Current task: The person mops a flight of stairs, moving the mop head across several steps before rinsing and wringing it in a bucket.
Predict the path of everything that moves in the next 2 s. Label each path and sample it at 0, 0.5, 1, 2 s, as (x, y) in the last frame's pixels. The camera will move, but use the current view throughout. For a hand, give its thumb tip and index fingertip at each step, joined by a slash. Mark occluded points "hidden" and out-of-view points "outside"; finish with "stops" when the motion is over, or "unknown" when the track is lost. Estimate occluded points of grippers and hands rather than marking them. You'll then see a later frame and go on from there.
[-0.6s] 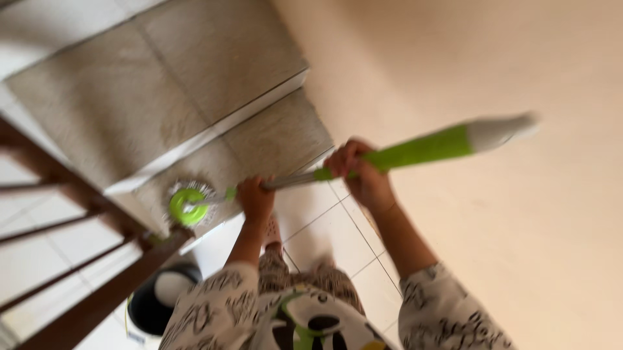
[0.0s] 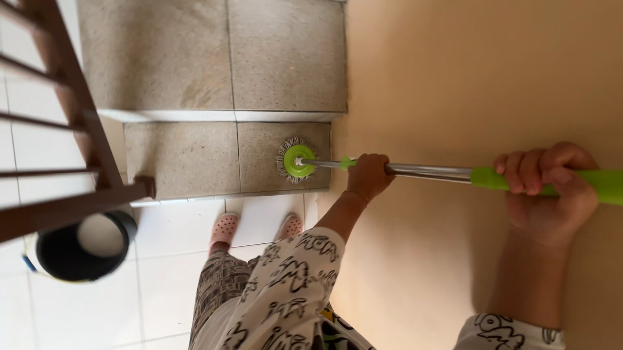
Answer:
green spin mop with metal handle: (419, 171) (290, 183) (387, 143) (331, 172)
left hand: (390, 169)/(385, 174) (264, 175)/(262, 178) (373, 140)/(368, 146) (303, 167)/(295, 169)
right hand: (551, 178)/(545, 195) (347, 177)/(354, 179) (496, 122)/(506, 137) (417, 174)/(414, 171)

